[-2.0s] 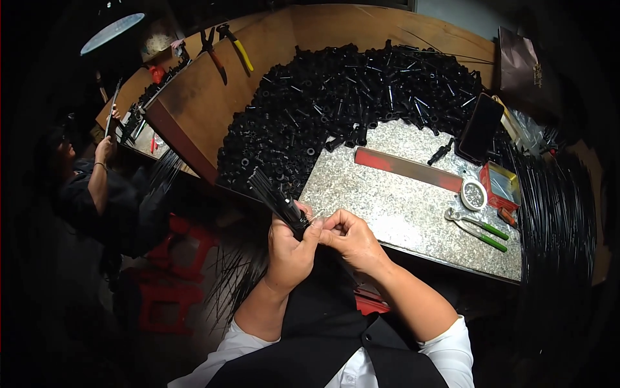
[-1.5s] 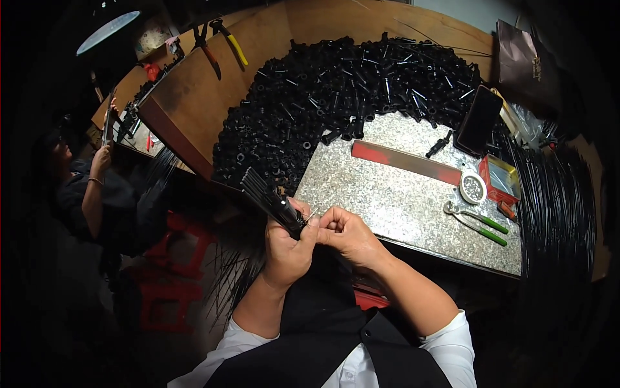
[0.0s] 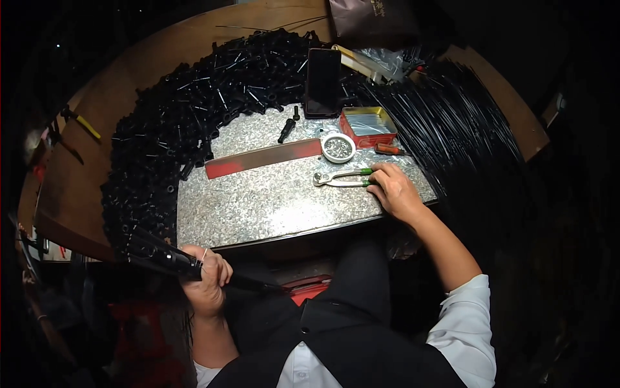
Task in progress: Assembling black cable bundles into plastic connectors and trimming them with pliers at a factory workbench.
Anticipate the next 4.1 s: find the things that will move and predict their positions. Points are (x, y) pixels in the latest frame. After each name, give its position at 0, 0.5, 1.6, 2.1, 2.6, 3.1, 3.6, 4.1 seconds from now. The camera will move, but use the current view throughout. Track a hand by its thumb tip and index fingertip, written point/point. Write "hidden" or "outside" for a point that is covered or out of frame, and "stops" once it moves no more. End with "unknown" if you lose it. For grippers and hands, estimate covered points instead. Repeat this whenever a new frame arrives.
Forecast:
black rod bundle with plastic connector: (180, 263) (200, 268) (214, 268) (220, 272) (227, 258) (229, 258) (220, 258) (219, 256)
green-handled pliers: (346, 178) (334, 182) (273, 249) (281, 290) (276, 281) (288, 283) (277, 272) (278, 260)
left hand: (208, 255)/(206, 260) (235, 258)/(222, 259) (254, 282)/(235, 249) (259, 296)/(248, 268) (267, 279)/(249, 258) (262, 289)/(253, 258) (255, 292)/(242, 249) (254, 279)/(231, 238)
right hand: (370, 188)/(376, 178) (356, 199)/(362, 191) (305, 241)/(315, 228) (316, 313)/(305, 295) (310, 299)/(311, 285) (318, 294)/(323, 293) (311, 288)/(304, 277) (317, 272)/(318, 256)

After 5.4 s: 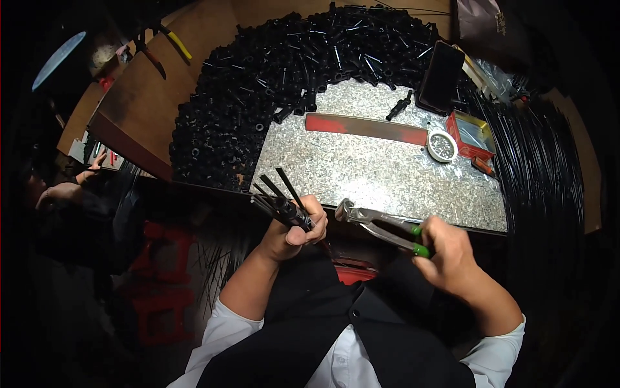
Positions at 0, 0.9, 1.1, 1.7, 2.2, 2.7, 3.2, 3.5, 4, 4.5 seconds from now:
black rod bundle with plastic connector: (294, 214) (306, 218) (301, 225) (311, 238) (310, 219) (323, 221) (324, 216) (321, 213) (318, 218) (321, 221)
green-handled pliers: (387, 228) (388, 229) (379, 241) (373, 270) (376, 253) (383, 251) (374, 241) (373, 239) (439, 161) (418, 137)
left hand: (291, 240)/(312, 225) (334, 250)/(321, 221) (327, 262)/(318, 229) (332, 283)/(345, 238) (331, 271)/(345, 224) (347, 267)/(354, 224) (349, 260)/(349, 219) (345, 251)/(344, 215) (350, 245)/(337, 205) (354, 249)/(341, 204)
right hand: (407, 256)/(426, 239) (424, 227)/(440, 231) (416, 251)/(429, 241) (400, 313)/(400, 283) (401, 286)/(406, 254) (407, 279)/(400, 247) (401, 263)/(389, 241) (386, 254)/(391, 245) (457, 175)/(454, 168) (443, 147)/(442, 141)

